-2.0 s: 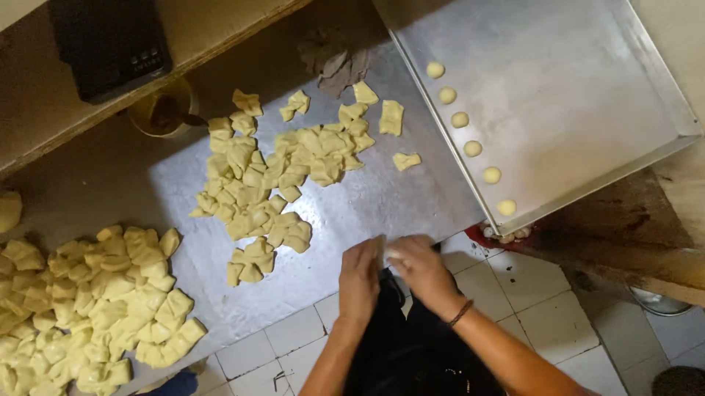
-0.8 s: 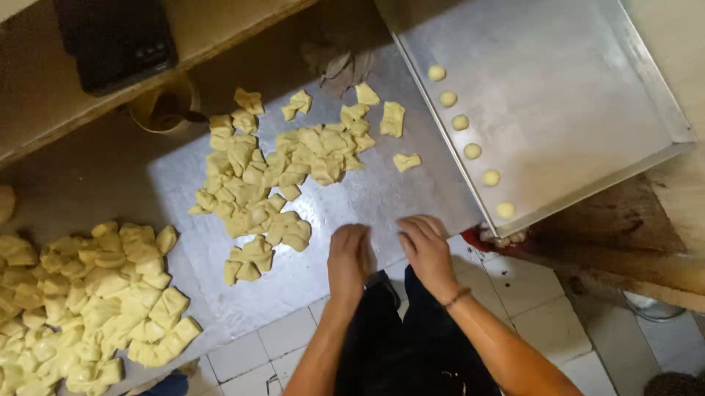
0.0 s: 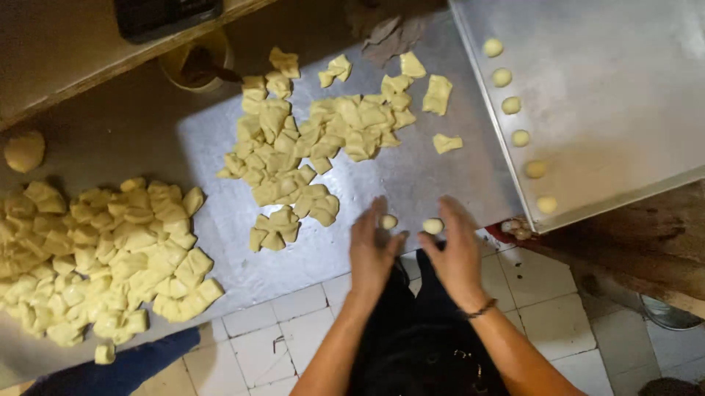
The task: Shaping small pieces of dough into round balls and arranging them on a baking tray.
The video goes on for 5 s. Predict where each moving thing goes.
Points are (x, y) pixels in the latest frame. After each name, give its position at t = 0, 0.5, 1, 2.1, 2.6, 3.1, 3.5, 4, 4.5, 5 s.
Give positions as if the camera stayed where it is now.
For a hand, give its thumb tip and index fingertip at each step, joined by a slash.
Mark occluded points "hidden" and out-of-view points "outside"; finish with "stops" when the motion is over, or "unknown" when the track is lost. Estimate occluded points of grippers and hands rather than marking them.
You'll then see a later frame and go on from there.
small dough ball: (389, 221) (400, 146) (421, 3) outside stops
small dough ball: (433, 225) (441, 145) (438, 23) outside stops
small dough piece: (437, 95) (437, 95) (437, 95) (419, 98) hidden hidden hidden hidden hidden hidden
left hand: (401, 237)/(381, 201) (403, 162)/(378, 115) (418, 24)/outside (419, 129)/(398, 94) (379, 254)/(379, 233) (359, 237)/(360, 230) (354, 231)/(359, 220) (356, 238)/(360, 233) (351, 215)/(354, 204) (376, 227)/(380, 212)
right hand: (417, 237)/(435, 204) (434, 162)/(461, 119) (422, 55)/outside (421, 104)/(423, 64) (426, 214)/(423, 206) (399, 242)/(399, 232) (403, 227)/(401, 220) (396, 244)/(393, 233) (424, 227)/(424, 218) (417, 225)/(415, 213)

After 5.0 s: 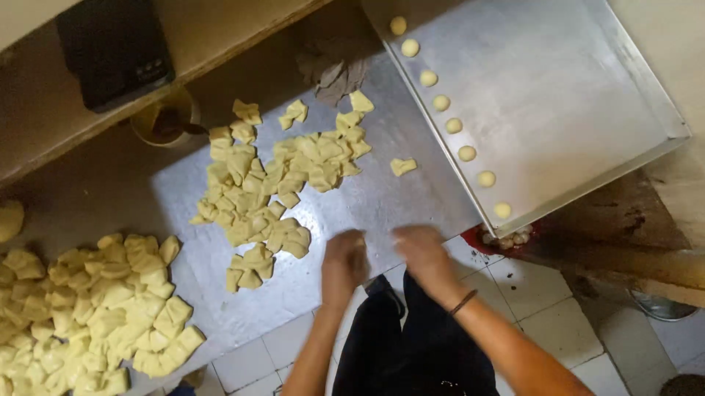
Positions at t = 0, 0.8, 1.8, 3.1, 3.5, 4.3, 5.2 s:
small dough piece: hidden hidden hidden (432, 210) (401, 225) (372, 241) hidden
left hand: (364, 253)/(366, 238) (363, 239)/(358, 231) (356, 240)/(358, 224) (344, 242)/(345, 225) (344, 231)/(344, 222) (360, 241)/(347, 213) (349, 52)/(331, 35)
right hand: (403, 246)/(400, 236) (406, 237)/(407, 229) (394, 236)/(394, 227) (420, 222)/(427, 202) (394, 230)/(395, 211) (373, 252)/(373, 215) (403, 25)/(400, 9)

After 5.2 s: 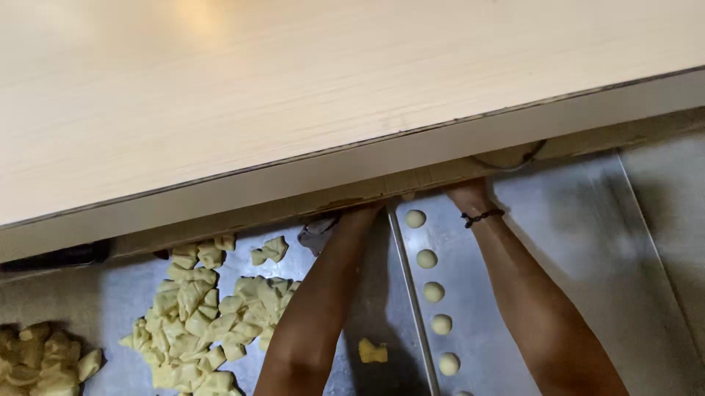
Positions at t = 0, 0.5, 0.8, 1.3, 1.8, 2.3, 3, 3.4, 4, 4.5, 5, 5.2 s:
small dough ball: (415, 219) (415, 219) (426, 218) (459, 207) stops
small dough piece: (372, 351) (372, 351) (372, 351) (372, 351) (372, 351) (372, 351) (372, 351) (372, 351) outside hidden hidden hidden
small dough piece: (389, 235) (389, 235) (389, 235) (389, 235) (389, 235) (389, 235) (389, 235) (389, 235) (395, 232) (402, 288) (410, 345) (412, 368)
small dough ball: (449, 363) (449, 363) (449, 363) (449, 363) (449, 363) (517, 356) (512, 350) stops
small dough ball: outside outside outside outside outside outside (538, 388) (537, 394) outside outside stops
left hand: (395, 173)/(382, 152) (378, 204)/(375, 190) (385, 242)/(381, 208) (381, 327)/(386, 303) (392, 360)/(393, 338) (402, 371)/(402, 347) (404, 371)/(403, 344) (403, 367)/(403, 340) (391, 373)/(405, 350) outside/(343, 386) (339, 369)/(344, 352) (331, 351)/(334, 337)
right hand: (447, 158)/(448, 142) (429, 211)/(437, 192) (423, 227)/(435, 188) (461, 265)/(463, 215) (469, 312)/(477, 264) (477, 333)/(486, 281) (489, 359)/(505, 311) (493, 321)/(507, 293) (403, 224)/(401, 199) (412, 372)/(406, 352) (390, 385)/(388, 377) (400, 382)/(399, 372)

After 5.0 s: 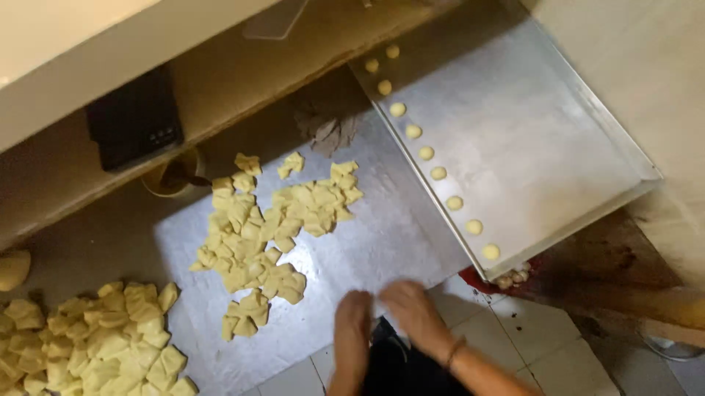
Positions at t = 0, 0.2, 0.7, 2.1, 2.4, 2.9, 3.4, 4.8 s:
small dough piece: (403, 261) (412, 280) (403, 270) hidden (421, 257) (419, 258) (416, 259) (513, 218)
left hand: (354, 308)/(355, 294) (342, 296)/(343, 285) (337, 292)/(338, 285) (352, 287)/(349, 276) (346, 303)/(346, 279) (362, 297)/(365, 282) (355, 290)/(350, 278) (484, 235)/(489, 194)
right hand: (397, 299)/(393, 293) (404, 294)/(400, 286) (403, 295)/(396, 286) (398, 285)/(395, 276) (410, 271)/(410, 259) (394, 285)/(392, 277) (407, 272)/(409, 255) (505, 224)/(533, 187)

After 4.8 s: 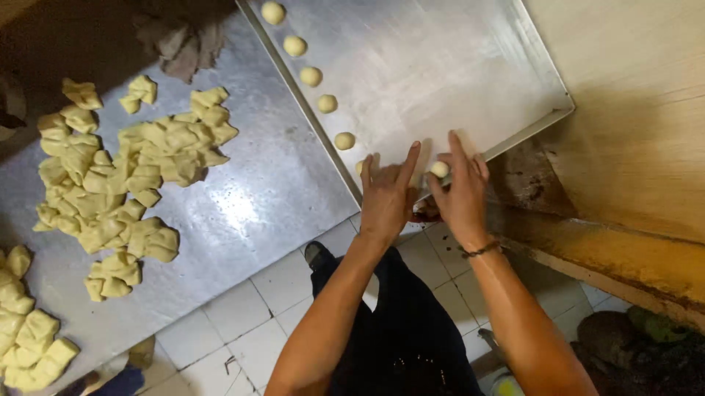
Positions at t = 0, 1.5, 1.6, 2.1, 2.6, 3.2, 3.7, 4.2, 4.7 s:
small dough piece: (439, 169) (432, 165) (438, 166) (468, 169) stops
small dough piece: (145, 235) (145, 235) (145, 235) (145, 235) (189, 286) hidden hidden hidden hidden
small dough piece: (162, 244) (162, 244) (162, 244) (162, 244) (309, 237) hidden hidden hidden hidden
left hand: (409, 191)/(410, 145) (264, 311)/(233, 291) (261, 316)/(232, 298) (202, 296)/(171, 287) (223, 297)/(195, 282) (263, 295)/(258, 284) (263, 283)/(263, 275) (253, 283)/(260, 277) (270, 274)/(269, 260)
right hand: (431, 177)/(459, 134) (420, 185)/(427, 147) (428, 177)/(432, 147) (223, 266)/(212, 244) (330, 229)/(326, 203) (319, 243)/(313, 233) (306, 263)/(302, 257) (314, 260)/(309, 251) (304, 275)/(302, 265)

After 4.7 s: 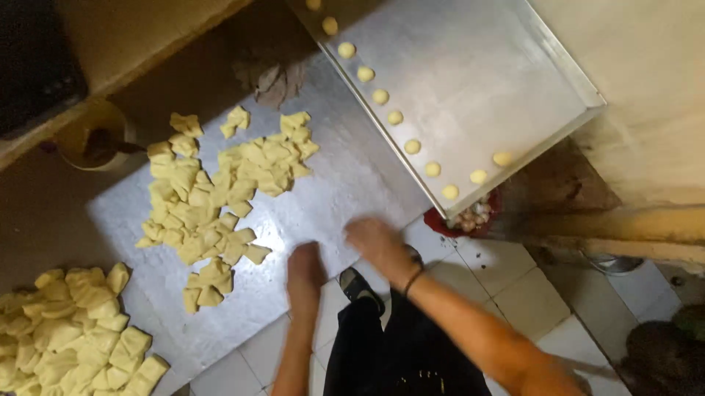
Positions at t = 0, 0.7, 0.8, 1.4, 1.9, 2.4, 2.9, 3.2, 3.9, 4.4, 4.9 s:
small dough piece: hidden hidden hidden hidden hidden (293, 234) (302, 231) (308, 229) (321, 225) (405, 201) (502, 153)
small dough piece: hidden hidden hidden hidden hidden (372, 209) (353, 224) (356, 219) (363, 209) (467, 170) (534, 133)
left hand: (311, 263)/(311, 248) (296, 260)/(294, 250) (308, 256)/(308, 242) (303, 248)/(306, 239) (319, 243)/(312, 231) (297, 241)/(299, 232) (320, 245)/(322, 224) (310, 238)/(313, 228) (335, 230)/(312, 210) (411, 206)/(395, 180) (497, 167)/(510, 118)
right hand: (346, 261)/(345, 252) (363, 235)/(364, 228) (351, 240)/(351, 234) (362, 220)/(361, 209) (353, 230)/(352, 224) (367, 221)/(366, 211) (359, 222)/(357, 209) (371, 214)/(368, 196) (354, 220)/(358, 183) (455, 185)/(476, 150) (514, 149)/(541, 104)

